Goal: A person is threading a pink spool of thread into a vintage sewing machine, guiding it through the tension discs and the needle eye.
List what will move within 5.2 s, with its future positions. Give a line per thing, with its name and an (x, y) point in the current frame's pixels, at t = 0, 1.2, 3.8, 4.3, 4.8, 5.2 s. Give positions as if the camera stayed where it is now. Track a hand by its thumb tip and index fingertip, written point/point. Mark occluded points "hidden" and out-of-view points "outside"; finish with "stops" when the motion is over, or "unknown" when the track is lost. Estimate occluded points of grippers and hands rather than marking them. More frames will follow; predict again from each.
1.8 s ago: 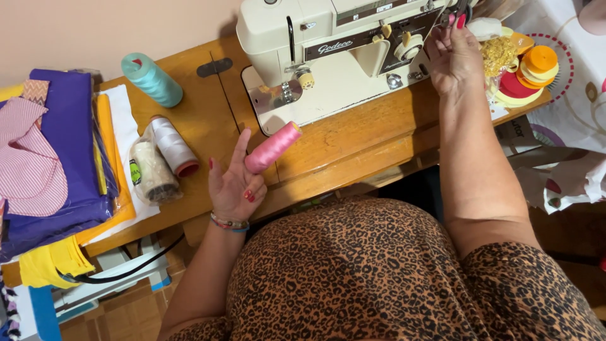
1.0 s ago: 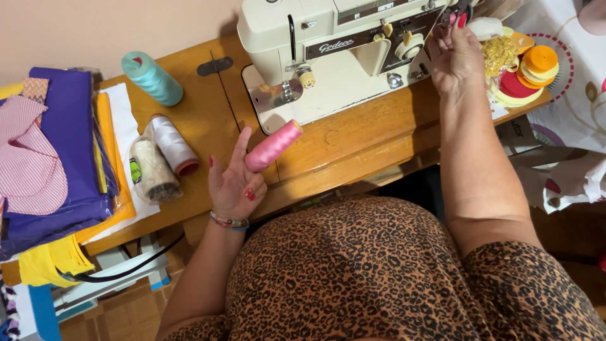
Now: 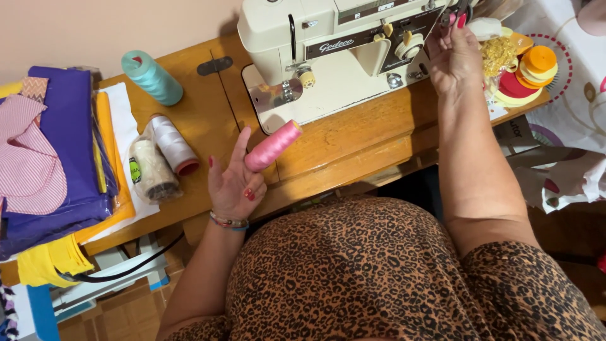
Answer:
pink thread spool: (273, 146) (277, 144) (282, 148) (322, 169) stops
left hand: (212, 157)/(247, 130) (222, 151)/(253, 131) (258, 156)/(234, 138) (327, 162)/(324, 148) (450, 27)/(458, 25) (443, 27)/(449, 25)

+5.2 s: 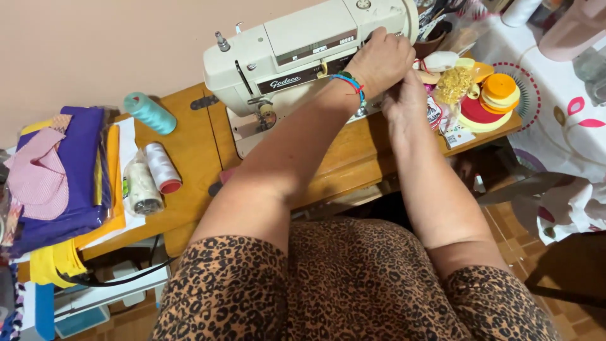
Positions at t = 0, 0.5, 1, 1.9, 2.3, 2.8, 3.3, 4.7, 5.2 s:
small bobbin with pink thread: hidden hidden hidden (353, 145) hidden hidden hidden (371, 130) (354, 199)
left hand: (395, 58)/(401, 57) (395, 57)/(399, 58) (384, 77)/(382, 83) (356, 152)/(352, 146) (362, 121)/(365, 117) (366, 115)/(367, 115) (367, 114)/(363, 116) (374, 135)/(368, 130) (346, 202)/(341, 196)
right hand: (396, 57)/(400, 57) (402, 52)/(406, 54) (407, 64)/(403, 65) (401, 146)/(398, 140) (371, 110)/(363, 108) (368, 113)/(367, 115) (374, 119)/(378, 120) (386, 124)/(382, 117) (350, 206)/(355, 194)

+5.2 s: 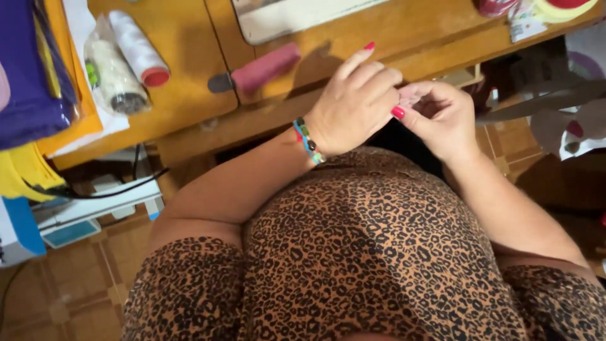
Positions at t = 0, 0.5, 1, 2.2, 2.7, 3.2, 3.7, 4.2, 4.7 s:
small bobbin with pink thread: (404, 100) (375, 146) (369, 148) (365, 135) (368, 123) (363, 131) (356, 134) (360, 126) (361, 128)
left hand: (396, 103)/(391, 96) (334, 146)/(340, 117) (371, 154)/(385, 136) (358, 135)/(361, 136) (355, 150)/(353, 148) (353, 136)/(355, 135) (351, 128)/(345, 128) (353, 138)/(355, 137) (356, 133)/(358, 132)
right hand: (395, 110)/(403, 94) (373, 152)/(376, 141) (369, 153)/(367, 141) (359, 145)/(367, 126) (367, 129)/(372, 111) (363, 139)/(366, 120) (354, 142)/(357, 128) (359, 133)/(365, 116) (357, 138)/(363, 120)

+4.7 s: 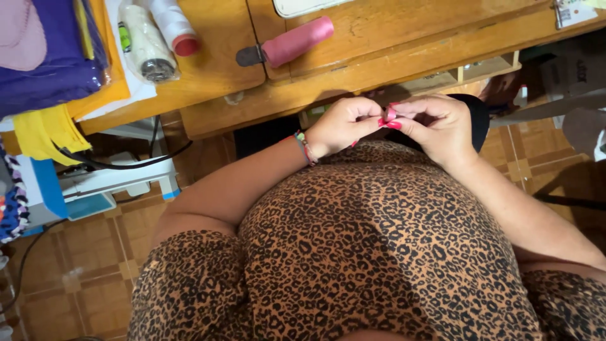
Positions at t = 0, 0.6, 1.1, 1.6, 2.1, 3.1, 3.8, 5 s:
small bobbin with pink thread: (390, 114) (386, 120) (387, 112) (409, 101) hidden hidden hidden hidden
left hand: (383, 120)/(385, 119) (382, 118)/(384, 112) (382, 114)/(380, 103) (370, 110)/(371, 75) (325, 104)/(328, 95) (322, 110)/(324, 101) (323, 109)/(325, 101) (251, 62)/(252, 51)
right hand: (386, 123)/(394, 104) (382, 126)/(384, 114) (378, 124)/(386, 106) (404, 106)/(409, 96) (554, 338)/outside (391, 89)/(393, 95) (391, 95)/(388, 93) (358, 74)/(353, 53)

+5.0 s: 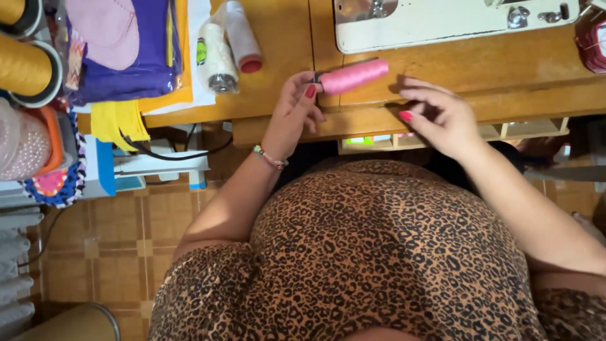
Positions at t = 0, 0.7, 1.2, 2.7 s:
pink thread spool: (353, 76) (361, 61) (359, 57) (365, 46)
left hand: (310, 89)/(310, 77) (332, 41)/(343, 42) (325, 52)/(327, 42) (305, 86)/(309, 80)
right hand: (405, 115)/(404, 96) (392, 100)/(388, 76) (394, 99)/(391, 83) outside

